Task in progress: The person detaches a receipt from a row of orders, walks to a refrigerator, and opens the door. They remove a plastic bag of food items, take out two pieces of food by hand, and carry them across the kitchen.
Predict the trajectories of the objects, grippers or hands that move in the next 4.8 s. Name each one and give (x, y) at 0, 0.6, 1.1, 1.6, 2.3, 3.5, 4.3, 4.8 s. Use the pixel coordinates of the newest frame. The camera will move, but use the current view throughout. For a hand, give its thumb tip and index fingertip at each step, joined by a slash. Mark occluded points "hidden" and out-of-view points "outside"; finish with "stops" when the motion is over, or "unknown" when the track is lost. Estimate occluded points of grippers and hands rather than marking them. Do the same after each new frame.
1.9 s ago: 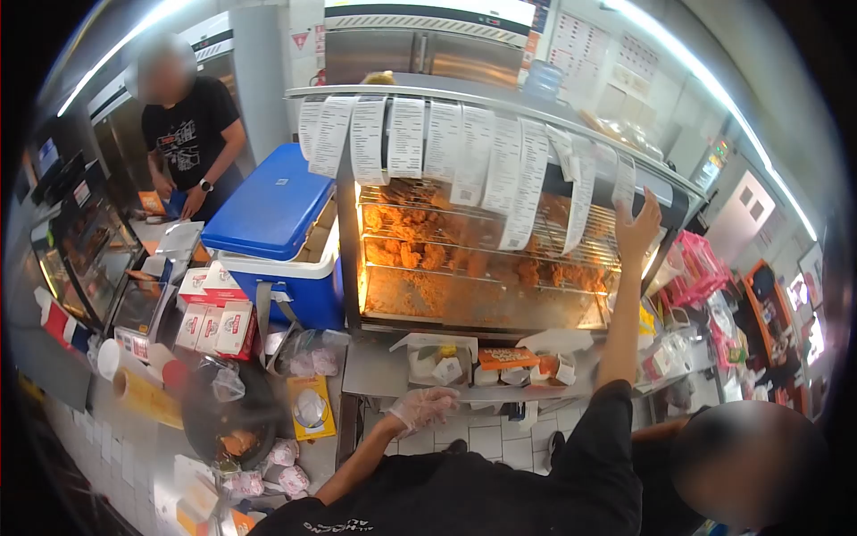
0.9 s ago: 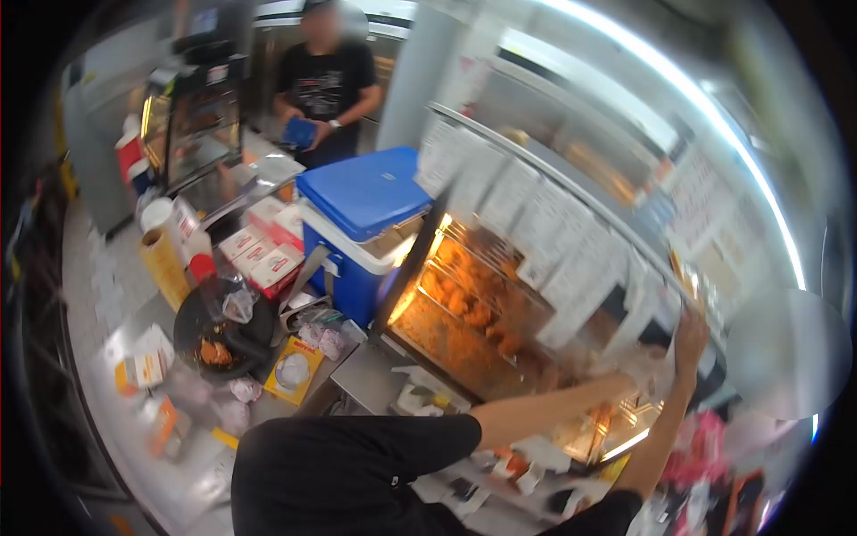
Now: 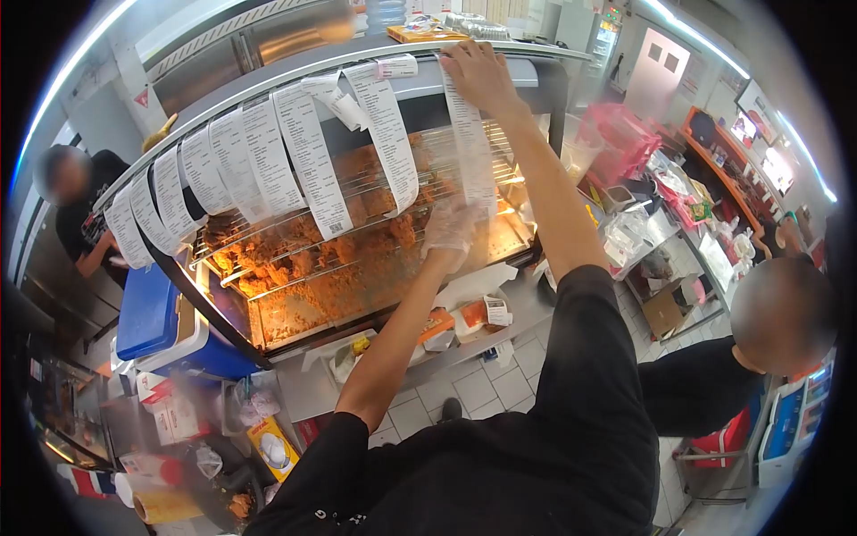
long white receipt with QR code: (469, 141) (486, 145) (471, 150) (465, 154) (473, 121) (469, 124) (468, 139) (471, 103)
left hand: (482, 204)/(483, 203) (488, 210)/(484, 202) (472, 204)/(467, 207) (468, 201)/(464, 207) (462, 205)/(456, 220) (481, 206)/(476, 196) (427, 250)/(428, 246) (442, 306)/(446, 313)
right hand: (445, 61)/(446, 51) (474, 62)/(478, 56) (459, 59)/(458, 45) (458, 70)/(458, 53) (486, 119)/(490, 103) (478, 132)/(480, 128) (485, 145)/(488, 142) (506, 198)/(509, 190)

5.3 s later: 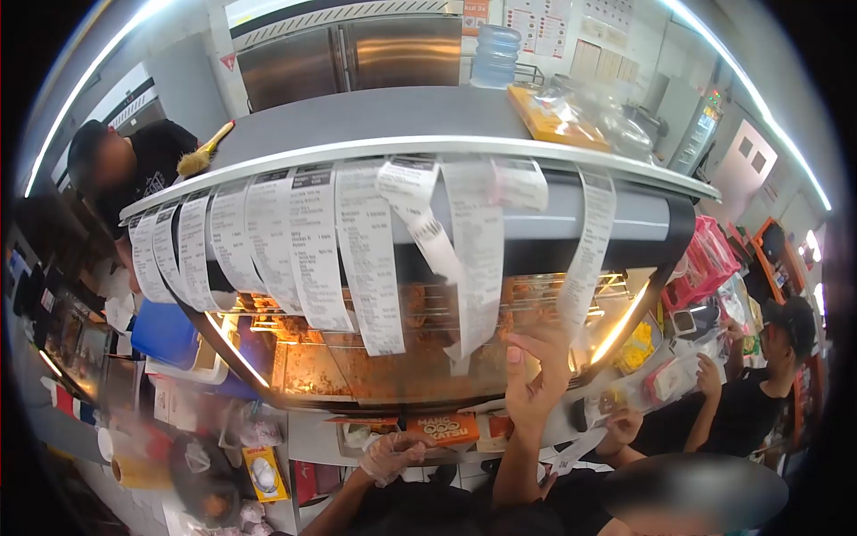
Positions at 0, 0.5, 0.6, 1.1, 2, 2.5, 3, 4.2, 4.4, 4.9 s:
pink-streaked receipt: (520, 184) (520, 184) (520, 184) (528, 195) (544, 217) (542, 255) (556, 242) (566, 195) stops
short rolled-up receipt: (420, 214) (420, 214) (420, 214) (420, 214) (420, 214) (420, 214) (420, 214) (420, 214) (404, 197) (436, 246)
left hand: (423, 449)/(431, 447) (403, 428)/(413, 421) (403, 425)/(413, 417) (464, 407)/(470, 394) (572, 277)/(552, 250) (541, 349)/(536, 315) (502, 421)/(518, 388) (358, 359)/(378, 342) (336, 358)/(350, 331) (372, 196)/(390, 165)
right hand: (512, 347)/(517, 338) (483, 266)/(489, 247) (485, 268)/(493, 250) (537, 161)/(540, 152) (579, 374)/(566, 365) (591, 374)/(581, 369) (589, 362)/(580, 355) (447, 211)/(454, 180) (437, 195)/(444, 166) (492, 167)/(493, 167)

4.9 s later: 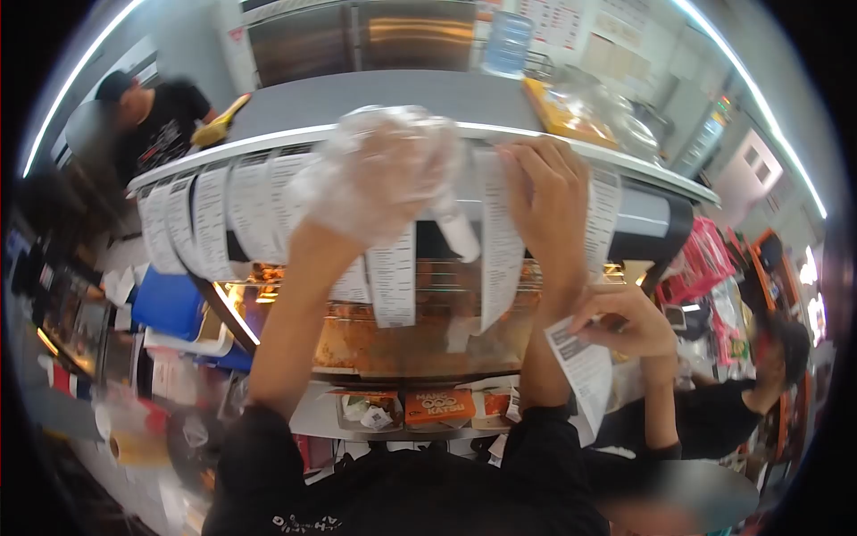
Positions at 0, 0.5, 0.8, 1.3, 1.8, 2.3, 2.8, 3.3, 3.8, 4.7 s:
long white receipt with QR code: (603, 221) (603, 221) (603, 221) (603, 221) (603, 221) (603, 221) (603, 221) (603, 221) (603, 221) (637, 266)
long receipt with curled tail: (499, 241) (534, 250) (548, 240) stops
short rolled-up receipt: (455, 225) (505, 221) (535, 219) (511, 199) stops
white receipt with black header: (583, 375) (583, 375) (583, 375) (638, 311) (553, 294) (471, 323) (458, 251) (457, 248) (439, 247) (431, 228)
left hand: (400, 175)/(421, 147) (487, 184)/(481, 169) (520, 182)/(517, 162) (497, 331)/(514, 307) (494, 318)/(499, 303) (445, 296)/(445, 272) (444, 287)/(447, 246) (463, 323)/(468, 305) (447, 348)/(451, 341) (634, 294)/(622, 268)
right hand: (513, 157)/(513, 156) (541, 161)/(543, 152) (584, 232)/(590, 220) (660, 333)/(638, 280) (543, 309)/(544, 301) (483, 398)/(512, 365) (468, 160)/(467, 157) (459, 154)/(451, 149) (456, 161)/(453, 151) (629, 181)/(630, 177)

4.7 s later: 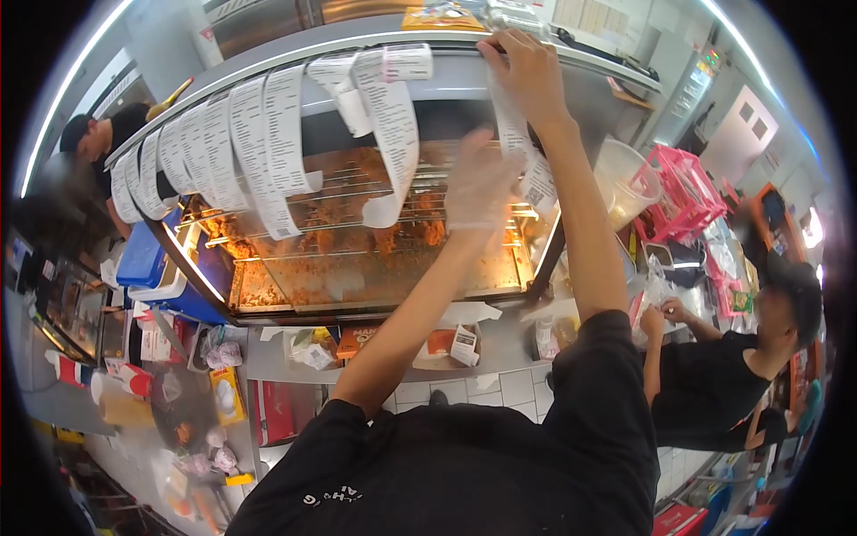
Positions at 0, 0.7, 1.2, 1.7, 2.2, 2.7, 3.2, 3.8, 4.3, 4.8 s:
long white receipt with QR code: (514, 131) (544, 151) (520, 151) (503, 152) stops
pink-streaked receipt: (407, 63) (407, 63) (407, 63) (407, 63) (433, 70) (452, 116) (452, 126) (457, 102) hidden hidden
long receipt with curled tail: (394, 134) (394, 134) (394, 134) (394, 134) (394, 134) (394, 134) (394, 134) (394, 134) (406, 143) (414, 133)
left hand: (524, 167)/(504, 142) (534, 236)/(530, 232) (496, 230)/(490, 225) (447, 218)/(431, 204) (453, 95)/(412, 69) (463, 181)/(448, 162) (461, 199)/(450, 186) (413, 235)/(398, 219) (423, 213)/(413, 195) (411, 230)/(395, 216)
right hand: (483, 48)/(492, 48) (534, 55)/(547, 56) (523, 51)/(534, 55) (457, 29)/(460, 22) (434, 46)/(437, 43) (436, 48)/(444, 44) (433, 55)/(444, 42) (431, 39)/(437, 31) (383, 50)/(391, 42) (399, 47)/(410, 41)

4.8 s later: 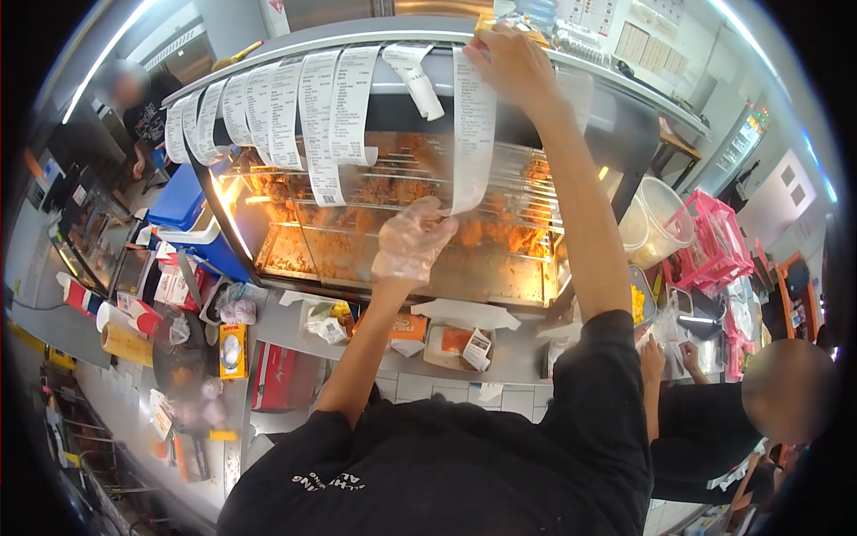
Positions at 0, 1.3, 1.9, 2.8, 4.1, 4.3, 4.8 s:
long receipt with curled tail: (473, 130) (376, 108) stops
short rolled-up receipt: (415, 80) (417, 126) (427, 106) hidden (431, 73) stops
left hand: (453, 220)/(440, 205) (418, 192)/(410, 178) (405, 219)/(404, 212) (319, 210)/(310, 192) (254, 287)/(289, 277) (246, 288)/(294, 272) (250, 292)/(309, 276)
right hand: (472, 48)/(482, 45) (413, 53)/(427, 48) (424, 44)/(431, 39) (311, 64)/(319, 53) (326, 231)/(328, 207) (307, 256)/(315, 221) (318, 283)/(340, 243)

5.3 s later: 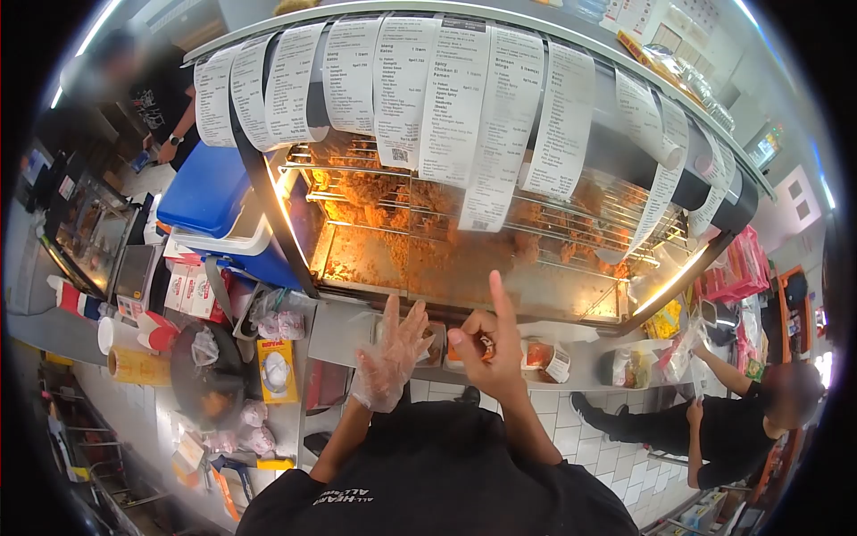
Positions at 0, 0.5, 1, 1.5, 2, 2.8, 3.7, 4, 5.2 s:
left hand: (352, 353)/(396, 297) (322, 336)/(354, 291) (321, 340)/(346, 295) (322, 340)/(346, 296) (322, 340)/(345, 295) (316, 342)/(333, 299) (280, 322)/(296, 290) (276, 320)/(290, 289) (333, 376)/(335, 311)
right hand: (455, 334)/(494, 273) (395, 409)/(392, 360) (400, 402)/(388, 377) (398, 402)/(391, 390) (397, 402)/(389, 391) (384, 399)/(377, 383) (335, 373)/(326, 352) (332, 370)/(319, 352) (398, 370)/(403, 358)

